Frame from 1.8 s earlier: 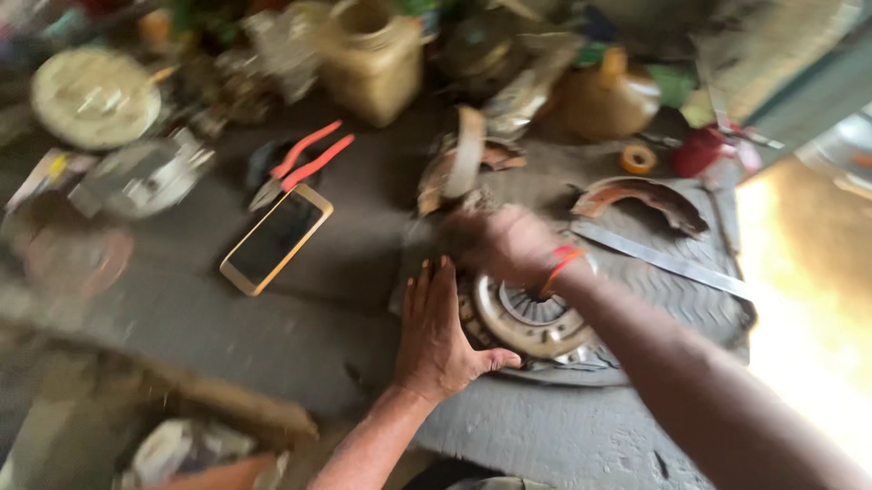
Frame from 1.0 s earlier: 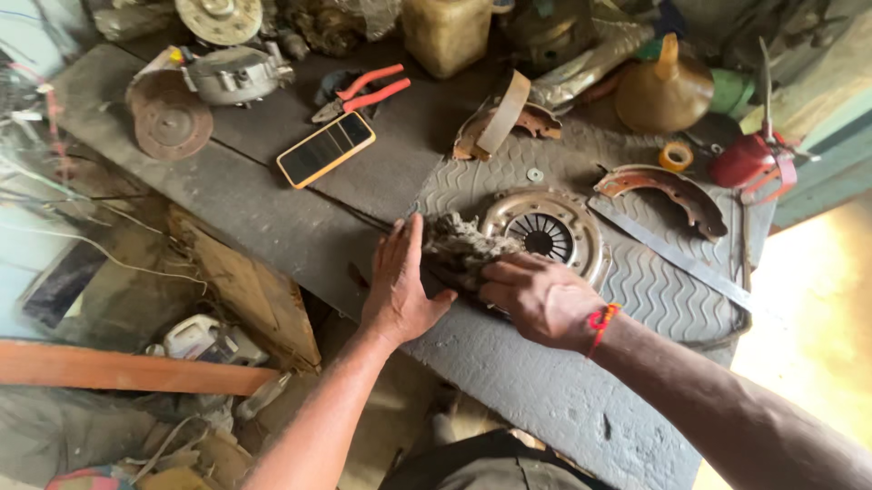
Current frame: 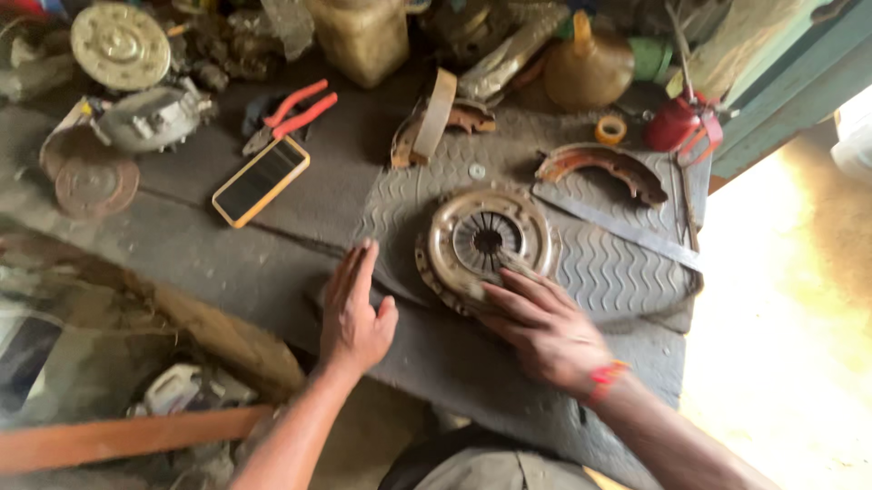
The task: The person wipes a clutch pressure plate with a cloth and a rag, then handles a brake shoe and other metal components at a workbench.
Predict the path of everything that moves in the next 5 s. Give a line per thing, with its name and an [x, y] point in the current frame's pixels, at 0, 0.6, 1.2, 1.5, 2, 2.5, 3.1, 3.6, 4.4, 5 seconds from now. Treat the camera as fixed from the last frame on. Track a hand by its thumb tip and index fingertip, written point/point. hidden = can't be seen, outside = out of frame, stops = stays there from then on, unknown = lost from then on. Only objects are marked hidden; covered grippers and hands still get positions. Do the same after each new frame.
round metal clutch pressure plate: [486, 245] [503, 239] [489, 243] [485, 244] [485, 241] [482, 240] [480, 242] [481, 241] [488, 240] [490, 236]
dirty grey rag: [488, 290] [616, 309] [601, 287] [506, 210] [478, 250] [500, 231] [508, 256] [466, 119] [454, 251] [458, 254]
left hand: [387, 297]/[370, 242] [521, 325]/[542, 228] [481, 286]/[465, 183] [466, 315]/[456, 200] [469, 313]/[447, 194] [471, 309]/[447, 195] [469, 312]/[447, 198] [469, 308]/[448, 197] [468, 301]/[448, 190] [467, 298]/[430, 192]
right hand: [521, 339]/[481, 311] [641, 338]/[641, 298] [606, 286]/[618, 259] [502, 216]/[502, 191] [490, 291]/[465, 272] [505, 245]/[491, 223] [498, 284]/[522, 232] [468, 132]/[462, 127] [458, 291]/[444, 257] [448, 277]/[446, 261]

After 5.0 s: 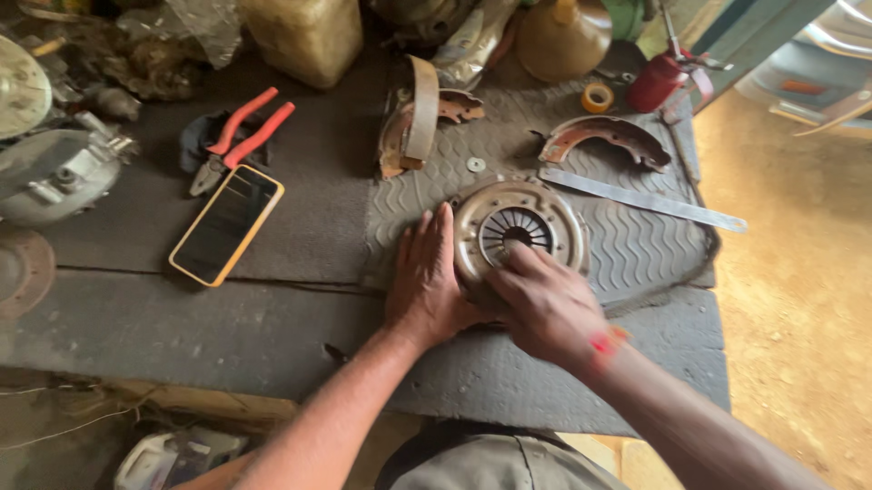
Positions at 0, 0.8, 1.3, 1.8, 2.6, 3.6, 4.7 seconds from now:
round metal clutch pressure plate: [518, 242] [517, 248] [518, 248] [515, 271] [526, 247] [489, 242] [488, 243]
dirty grey rag: [497, 272] [550, 201] [707, 316] [539, 144] [672, 313] [617, 207] [563, 188]
left hand: [507, 314]/[441, 206] [511, 327]/[440, 209] [519, 334]/[511, 228] [525, 254]/[513, 250] [567, 309]/[535, 240] [545, 235]/[504, 173] [522, 228]/[510, 177]
right hand: [493, 300]/[486, 283] [545, 206]/[546, 197] [715, 319]/[709, 302] [565, 120]/[541, 114] [685, 310]/[665, 289] [616, 197]/[626, 180] [573, 194]/[569, 198]

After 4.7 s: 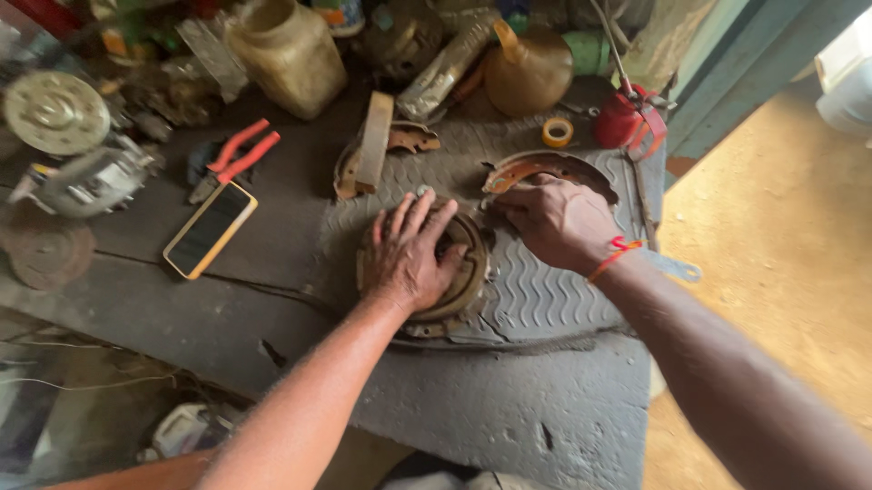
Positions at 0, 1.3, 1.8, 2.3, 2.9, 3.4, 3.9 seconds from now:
dirty grey rag: [504, 211] [501, 273] [574, 300] [560, 294] [563, 297] [450, 199] [480, 256]
left hand: [460, 249]/[450, 199] [463, 246]/[450, 197] [422, 236]/[479, 197] [432, 244]/[500, 227] [420, 238]/[404, 171] [447, 299]/[431, 211] [449, 289]/[433, 203]
right hand: [511, 217]/[513, 221] [496, 286]/[492, 264] [577, 311]/[588, 288] [565, 307]/[579, 284] [570, 312]/[584, 286] [455, 213]/[448, 190] [493, 291]/[484, 270]

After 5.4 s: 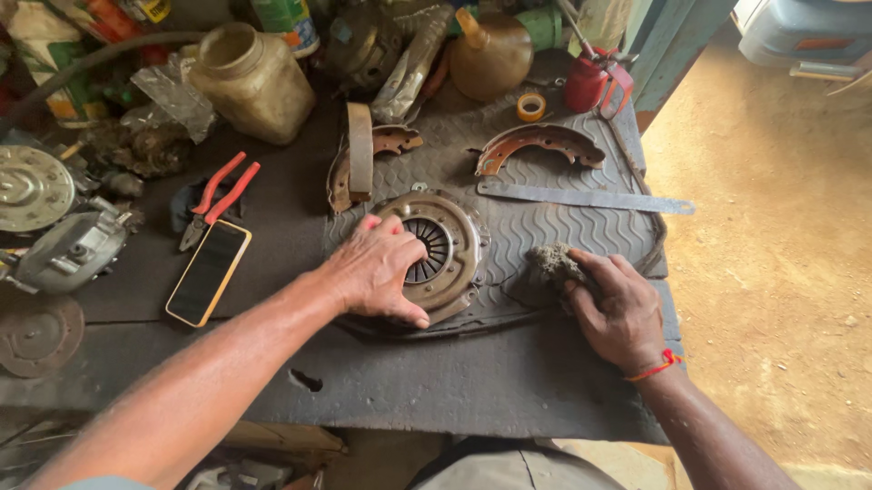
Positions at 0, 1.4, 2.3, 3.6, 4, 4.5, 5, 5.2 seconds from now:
dirty grey rag: [552, 269] [486, 255] [472, 303] [529, 229] [494, 302] [502, 313] [315, 293] [289, 309]
long flat steel blade: [586, 197] [586, 197] [586, 197] [586, 197] [586, 197] [595, 215] [603, 225] [634, 220]
left hand: [424, 328]/[413, 266] [421, 238]/[400, 204] [409, 232]/[402, 202] [404, 237]/[403, 207] [397, 232]/[377, 198] [489, 336]/[501, 315] [334, 283]/[308, 248] [441, 243]/[395, 194]
right hand: [571, 284]/[574, 251] [485, 249]/[479, 250] [474, 313]/[470, 312] [527, 230]/[523, 218] [518, 263]/[522, 245] [540, 218]/[542, 204] [554, 230]/[553, 215] [576, 201]/[564, 186]

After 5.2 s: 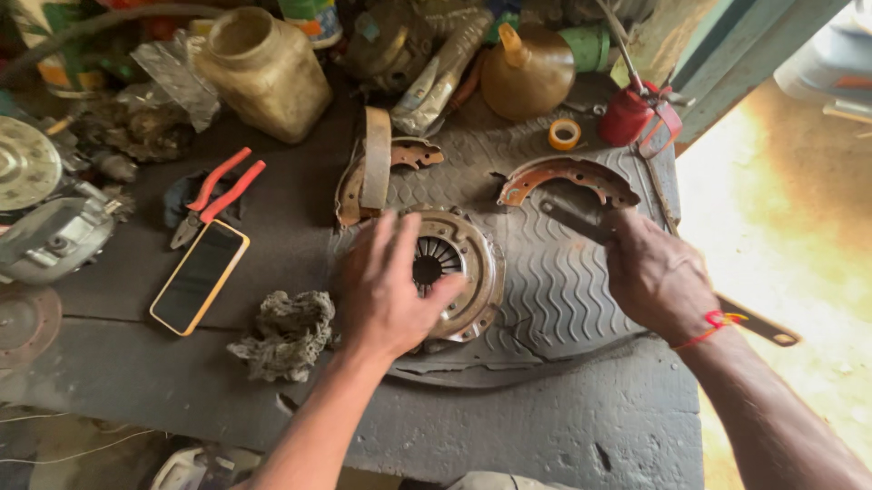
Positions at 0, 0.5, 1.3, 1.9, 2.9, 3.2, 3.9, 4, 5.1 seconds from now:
round metal clutch pressure plate: [429, 275] [428, 263] [427, 263] [421, 264] [425, 261] [421, 260] [430, 248] stops
long flat steel blade: [665, 272] [635, 345] [637, 380] [655, 350] [661, 329] [659, 325] [659, 341] [659, 347] [606, 338]
left hand: [458, 277]/[412, 217] [494, 306]/[462, 220] [487, 308]/[468, 220] [493, 287]/[471, 232] [490, 285]/[474, 231] [489, 285]/[474, 229] [485, 291]/[485, 231] [484, 295]/[491, 235] [428, 241]/[407, 193]
right hand: [607, 247]/[597, 228] [547, 296]/[520, 264] [542, 320]/[522, 284] [558, 316]/[521, 283] [563, 307]/[521, 279] [556, 303]/[516, 278] [545, 314]/[518, 290] [548, 318]/[520, 292] [507, 296]/[492, 275]

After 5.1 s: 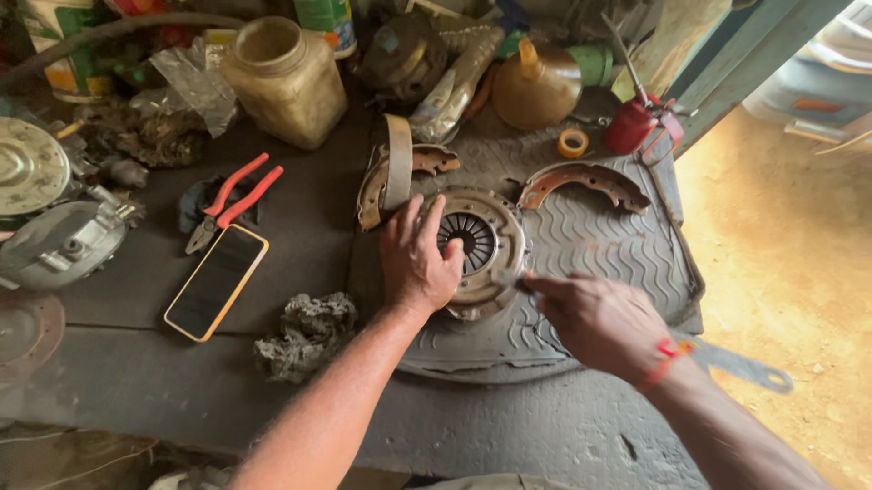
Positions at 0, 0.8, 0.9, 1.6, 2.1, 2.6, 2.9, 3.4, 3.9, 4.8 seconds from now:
dirty grey rag: [307, 335] [307, 335] [307, 335] [307, 335] [339, 332] [558, 284] [520, 194] [472, 205] [492, 200] [533, 271]
long flat steel blade: [651, 333] [685, 352] [686, 351] [632, 255] stops
rusty curved brake shoe: [583, 176] [600, 180] [593, 180] [453, 219] [463, 218] [463, 218] [455, 208] [443, 217] [455, 217] [460, 215]
left hand: [457, 245]/[438, 197] [562, 187]/[548, 180] [547, 178]/[543, 180] [435, 257]/[421, 253] [356, 333]/[338, 302] [484, 282]/[445, 222] [461, 244]/[440, 194] [436, 239]/[428, 180] [440, 242]/[429, 179] [436, 222]/[445, 203]
right hand: [545, 297]/[527, 278] [604, 308]/[605, 276] [605, 311]/[605, 281] [520, 249]/[522, 210] [571, 299]/[578, 266] [547, 298]/[547, 259] [521, 207]/[514, 181] [480, 239]/[458, 207] [490, 229]/[472, 198] [541, 277]/[522, 256]

